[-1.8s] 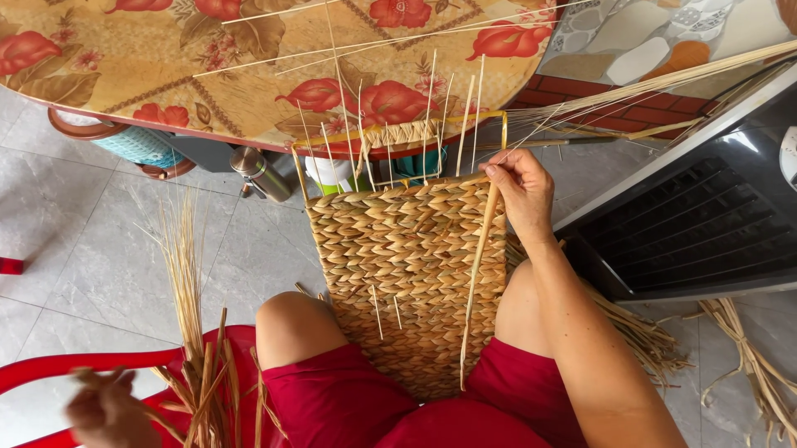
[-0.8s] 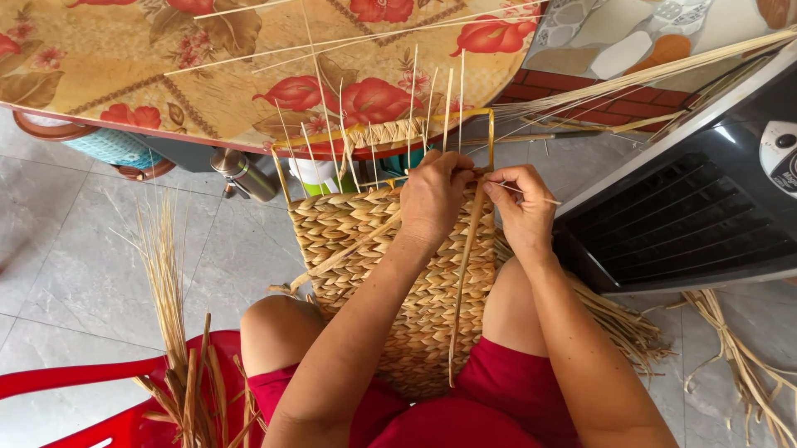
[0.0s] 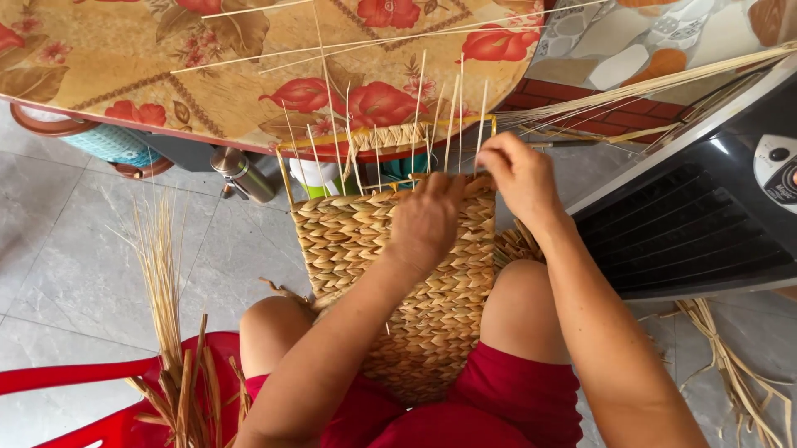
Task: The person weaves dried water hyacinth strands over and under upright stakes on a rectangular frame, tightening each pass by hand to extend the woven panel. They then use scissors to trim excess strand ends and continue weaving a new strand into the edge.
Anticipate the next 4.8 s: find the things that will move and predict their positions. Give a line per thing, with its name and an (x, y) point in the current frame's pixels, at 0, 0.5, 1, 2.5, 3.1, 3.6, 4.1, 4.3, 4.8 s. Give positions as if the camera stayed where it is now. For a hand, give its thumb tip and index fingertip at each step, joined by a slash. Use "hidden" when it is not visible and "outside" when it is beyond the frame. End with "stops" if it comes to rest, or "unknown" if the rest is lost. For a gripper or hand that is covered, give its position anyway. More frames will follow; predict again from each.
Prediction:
short dried water hyacinth strand: (406, 183) (381, 145) (555, 76) (324, 200) (441, 193) (423, 257) (434, 196) (423, 193) (389, 142)
long dried water hyacinth strand with a curled tip: (326, 300) (327, 291) (334, 289) (326, 153) (333, 248) (321, 241) (310, 257) (300, 265) (319, 280)
left hand: (450, 211)/(457, 177) (458, 180)/(445, 173) (466, 189)/(461, 185) (448, 190)/(440, 176) (437, 205)/(448, 195) (400, 199)/(403, 191) (405, 203)/(416, 185) (400, 203)/(404, 188) (419, 199)/(416, 180)
right hand: (480, 155)/(482, 155) (458, 166)/(459, 161) (471, 164)/(466, 159) (451, 168)/(455, 161) (451, 171)/(447, 165) (446, 170)/(445, 165) (460, 171)/(458, 171) (464, 180)/(465, 175) (446, 171)/(449, 169)

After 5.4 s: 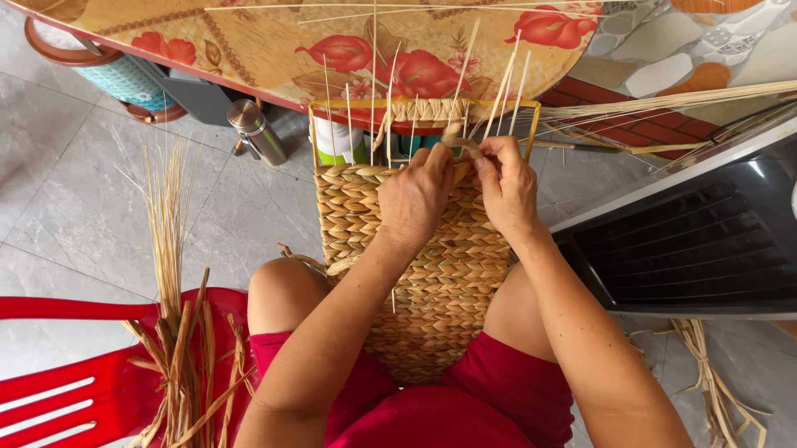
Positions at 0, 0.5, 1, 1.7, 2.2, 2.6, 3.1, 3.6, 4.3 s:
short dried water hyacinth strand: (458, 137) (478, 112) (523, 114) (387, 137) (432, 172) (346, 191) (387, 218) (426, 245) (429, 197)
long dried water hyacinth strand with a curled tip: (342, 263) (342, 261) (341, 260) (347, 260) (425, 211) (341, 259) (294, 182) (340, 116) (335, 232)
left hand: (451, 161)/(440, 163) (468, 159)/(459, 143) (468, 154)/(467, 147) (457, 194)/(460, 183) (420, 178)/(405, 176) (423, 198)/(435, 176) (426, 166)/(409, 155) (439, 154)/(444, 155) (408, 194)/(396, 151)
right hand: (478, 156)/(482, 153) (481, 154)/(484, 151) (483, 155)/(486, 150) (463, 160)/(465, 155) (460, 160)/(467, 158) (467, 154)/(473, 148) (439, 170)/(445, 162) (452, 158)/(458, 155) (444, 164)/(437, 159)

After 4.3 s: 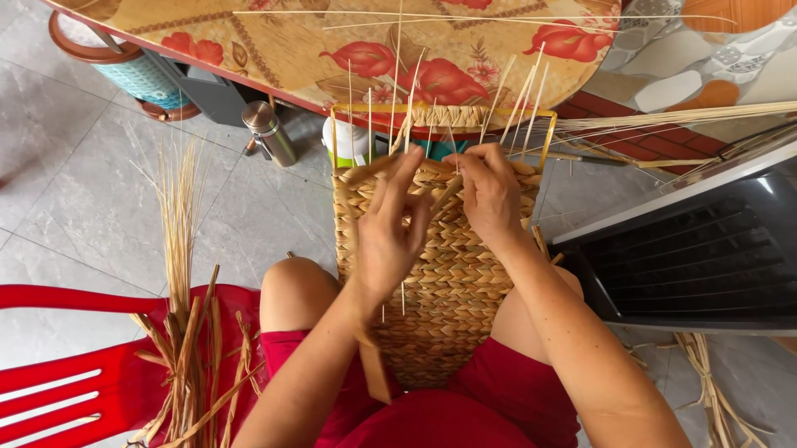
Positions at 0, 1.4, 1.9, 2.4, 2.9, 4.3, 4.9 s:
woven water hyacinth panel on a rectangular frame: (431, 255) (424, 259) (426, 260) (429, 258) (437, 257) (430, 233) (434, 239)
short dried water hyacinth strand: (445, 198) (390, 119) (435, 194) (434, 199) (452, 202) (428, 173) (429, 170)
long dried water hyacinth strand with a curled tip: (352, 230) (304, 261) (322, 263) (341, 266) (360, 268) (351, 246) (348, 247)
left hand: (429, 194)/(418, 151) (415, 195)/(406, 195) (436, 179)/(431, 170) (444, 189)/(438, 177) (448, 188)/(443, 182) (422, 183)/(424, 163) (415, 186)/(419, 174)
right hand: (461, 165)/(454, 160) (440, 170)/(446, 164) (463, 192)/(455, 180) (566, 122)/(565, 119) (464, 171)/(450, 167) (456, 162)/(455, 156) (491, 155)/(488, 152)

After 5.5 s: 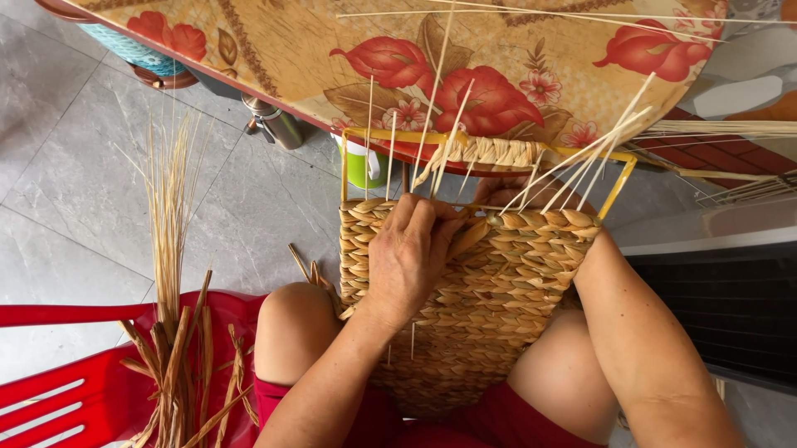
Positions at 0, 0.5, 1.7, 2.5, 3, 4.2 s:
woven water hyacinth panel on a rectangular frame: (453, 281) (461, 292) (460, 329) (458, 339) (456, 334) (452, 347)
short dried water hyacinth strand: (461, 214) (440, 240) (426, 228) hidden hidden hidden
long dried water hyacinth strand with a curled tip: (354, 309) (410, 302) (451, 272) (457, 110) (428, 213) (406, 273)
left hand: (458, 222)/(444, 214) (425, 266)/(418, 266) (423, 254)/(417, 238) (435, 247)/(446, 213) (471, 236)/(463, 226) (414, 242)/(394, 240)
right hand: (550, 159)/(546, 155) (606, 156)/(603, 153) (500, 254)/(495, 239) (492, 215)/(494, 214) (501, 211)/(499, 201) (443, 237)/(447, 230)

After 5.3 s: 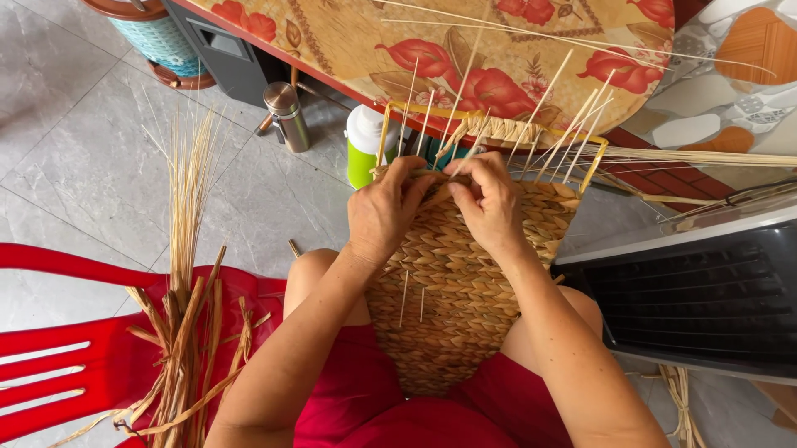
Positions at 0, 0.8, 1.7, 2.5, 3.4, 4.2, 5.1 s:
long dried water hyacinth strand with a curled tip: (433, 198) (395, 210) (401, 207) (285, 242) (349, 216) (368, 109) (315, 134)
pale dried water hyacinth strand: hidden hidden (169, 279) (338, 193) (338, 198) (340, 204) (416, 185)
left hand: (432, 176)/(417, 157) (208, 236)/(207, 234) (177, 287)/(175, 288) (455, 169)/(450, 153) (420, 190)/(439, 156) (422, 154)/(429, 131) (400, 171)/(388, 140)
right hand: (455, 178)/(453, 173) (452, 164)/(458, 167) (460, 165)/(464, 163) (465, 185)/(470, 185) (465, 151)/(470, 147) (447, 153)/(450, 155) (437, 162)/(437, 154)

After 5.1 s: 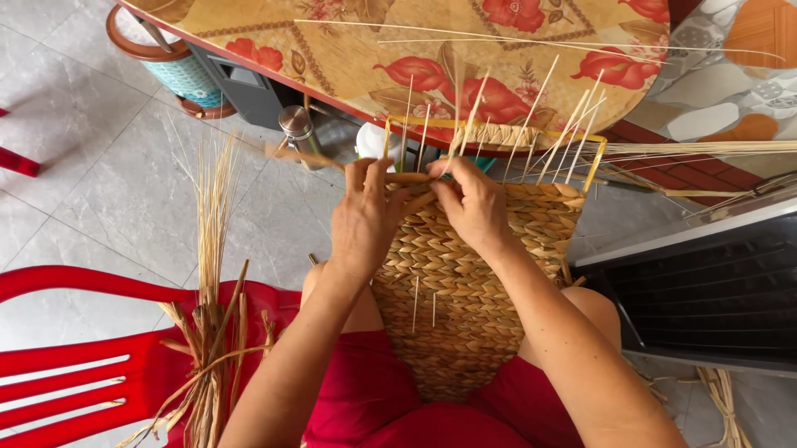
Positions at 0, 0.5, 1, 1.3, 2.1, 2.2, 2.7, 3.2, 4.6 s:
long dried water hyacinth strand with a curled tip: (318, 161) (328, 206) (250, 177) (309, 153) (288, 285) (393, 182) (330, 210) (264, 240) (339, 183)
pale dried water hyacinth strand: (417, 202) (429, 192) (269, 187) (362, 163) (325, 240) (318, 237) (323, 240) (388, 178) (387, 218)
left hand: (400, 190)/(387, 161) (406, 194)/(404, 188) (413, 178)/(406, 167) (409, 169)/(410, 158) (423, 201)/(400, 157) (406, 185)/(387, 152) (402, 210)/(402, 175) (382, 175)/(375, 170) (391, 162)/(400, 154)
right hand: (437, 178)/(436, 171) (452, 164)/(454, 157) (418, 173)/(427, 166) (429, 163)/(435, 156) (424, 167)/(420, 169) (424, 174)/(416, 171) (422, 163)/(425, 155) (402, 181)/(402, 170) (420, 157)/(417, 153)

